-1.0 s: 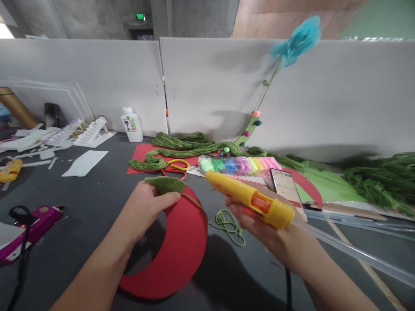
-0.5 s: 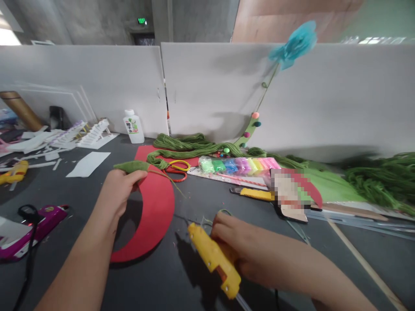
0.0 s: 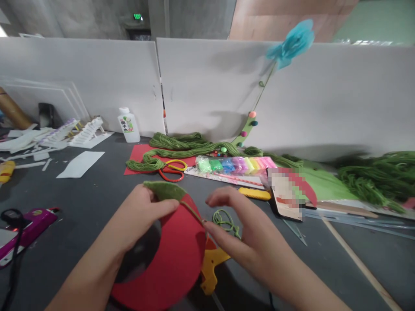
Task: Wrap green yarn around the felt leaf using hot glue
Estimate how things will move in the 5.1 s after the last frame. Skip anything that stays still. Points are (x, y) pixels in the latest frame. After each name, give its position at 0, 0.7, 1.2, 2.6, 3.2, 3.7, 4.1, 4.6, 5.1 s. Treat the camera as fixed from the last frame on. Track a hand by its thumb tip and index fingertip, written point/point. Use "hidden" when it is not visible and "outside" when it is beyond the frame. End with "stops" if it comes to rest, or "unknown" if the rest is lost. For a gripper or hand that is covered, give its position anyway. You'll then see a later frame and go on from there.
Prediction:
red felt crescent with yarn-wrapped tip: (165, 225) (195, 260) (197, 262) (208, 280) (202, 247) (222, 238) (224, 242) (226, 240) (228, 237)
loose green yarn strand: (224, 223) (212, 221) (213, 223) (218, 248) (220, 225) (216, 228) (221, 221) (225, 216) (230, 214)
right hand: (208, 230)/(204, 214) (218, 219)/(219, 226) (216, 218)/(218, 226) (214, 241)/(215, 247) (220, 219)/(220, 230) (223, 232)/(216, 234) (232, 220)/(231, 228) (230, 213)/(231, 222) (235, 214)/(240, 225)

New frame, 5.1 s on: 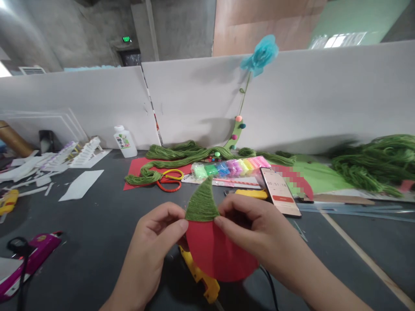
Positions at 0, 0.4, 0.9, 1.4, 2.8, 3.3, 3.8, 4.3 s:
yellow hot glue gun: (201, 276) (201, 276) (201, 276) (201, 276) (201, 276) (201, 276) (199, 266) (220, 239)
red felt crescent with yarn-wrapped tip: (214, 240) (217, 243) (224, 243) (229, 231) (223, 234) (186, 190) (189, 195) (184, 187)
loose green yarn strand: (215, 219) (215, 221) (218, 225) hidden hidden (230, 223) stops
left hand: (189, 220)/(192, 225) (192, 218)/(189, 217) (191, 213)/(186, 216) (194, 200)/(188, 225) (201, 219)/(195, 224) (172, 193)/(167, 197) (175, 194)/(171, 197) (168, 188)/(166, 195)
right hand: (220, 217)/(224, 228) (218, 221)/(224, 229) (224, 226)/(229, 231) (227, 216)/(233, 219) (208, 207)/(207, 201) (230, 196)/(230, 200) (218, 275)/(205, 257) (216, 258)/(208, 234)

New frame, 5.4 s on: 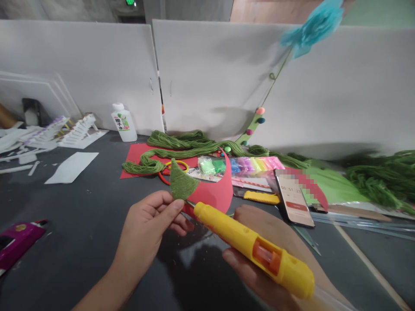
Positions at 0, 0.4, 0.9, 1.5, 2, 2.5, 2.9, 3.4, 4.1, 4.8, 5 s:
yellow hot glue gun: (253, 254) (253, 249) (253, 249) (254, 246) (253, 244) (275, 236) (197, 290) (212, 287) stops
red felt crescent with yarn-wrapped tip: (209, 192) (206, 190) (206, 190) (208, 190) (206, 190) (194, 188) (179, 181) (212, 213) (220, 242) (222, 246) (224, 247)
loose green yarn strand: (256, 241) (256, 241) (256, 241) (256, 241) (256, 241) (256, 241) (256, 241) (212, 227) (218, 227) (224, 223) (227, 222)
left hand: (185, 201)/(185, 210) (186, 201)/(184, 211) (184, 200)/(184, 211) (184, 200)/(182, 210) (184, 201)/(182, 212) (175, 187)/(169, 194) (168, 182)/(162, 187) (197, 213)/(196, 227) (203, 225)/(205, 236) (203, 227)/(210, 229) (202, 224)/(210, 226)

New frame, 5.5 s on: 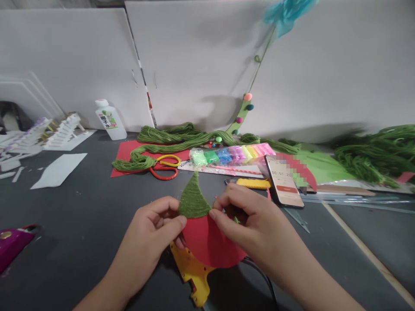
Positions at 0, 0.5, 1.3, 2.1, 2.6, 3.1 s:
red felt crescent with yarn-wrapped tip: (207, 233) (205, 237) (202, 248) (200, 250) (204, 256) (191, 224)
loose green yarn strand: (213, 213) (209, 216) (204, 224) (200, 228) (200, 229) (197, 213)
left hand: (188, 217)/(191, 221) (190, 220)/(193, 197) (190, 231)/(184, 195) (192, 227)/(189, 199) (191, 235)/(190, 202) (180, 214)/(174, 190)
right hand: (218, 208)/(219, 221) (214, 215)/(214, 226) (210, 222)/(210, 231) (207, 227)/(209, 238) (209, 230)/(209, 238) (208, 223)/(197, 223)

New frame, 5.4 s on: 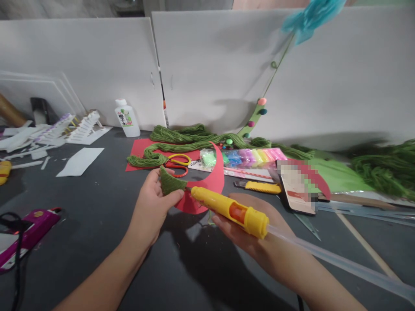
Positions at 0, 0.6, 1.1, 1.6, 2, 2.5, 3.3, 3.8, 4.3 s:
yellow hot glue gun: (230, 210) (230, 211) (237, 206) (245, 200) (252, 195) (195, 278) (208, 282) stops
red felt crescent with yarn-wrapped tip: (202, 187) (202, 186) (205, 185) (204, 184) (198, 191) (186, 184) (204, 218) (215, 231) (217, 235)
loose green yarn strand: (209, 224) (209, 224) (209, 224) (209, 224) (209, 224) (209, 224) (214, 210) (218, 209) (219, 211)
left hand: (185, 189)/(173, 173) (185, 189)/(174, 172) (186, 190)/(175, 172) (186, 190)/(175, 172) (181, 187)/(173, 170) (175, 180)/(164, 168) (200, 206)/(189, 185) (206, 210)/(195, 186) (208, 214)/(199, 186)
right hand: (216, 214)/(220, 223) (215, 215)/(226, 229) unknown

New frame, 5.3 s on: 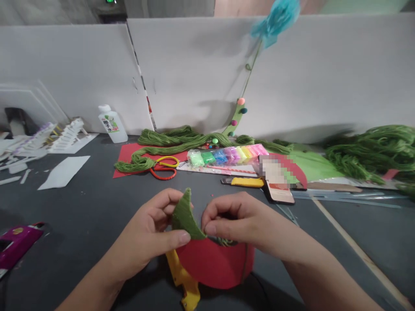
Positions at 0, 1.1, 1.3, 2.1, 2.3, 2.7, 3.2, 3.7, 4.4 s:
red felt crescent with yarn-wrapped tip: (209, 254) (226, 242) (203, 205) (189, 207) (188, 201) (193, 200) (199, 211) (239, 224) (237, 225)
loose green yarn strand: (219, 239) (216, 207) (224, 210) (205, 209) (262, 214) (258, 214) (261, 237) (266, 268) (275, 233)
left hand: (194, 233)/(192, 209) (201, 187)/(195, 207) (179, 171)/(172, 186) (177, 184)/(169, 196) (184, 196)/(183, 204) (187, 205)/(187, 224) (191, 204)/(199, 211) (224, 186)/(220, 202) (224, 191)/(221, 213)
right hand: (202, 226)/(206, 235) (226, 211)/(221, 213) (232, 221)/(221, 209) (221, 192)/(216, 192) (190, 216)/(192, 217) (190, 218)/(188, 229) (204, 224)/(204, 224) (253, 204)/(254, 217) (247, 189)/(248, 194)

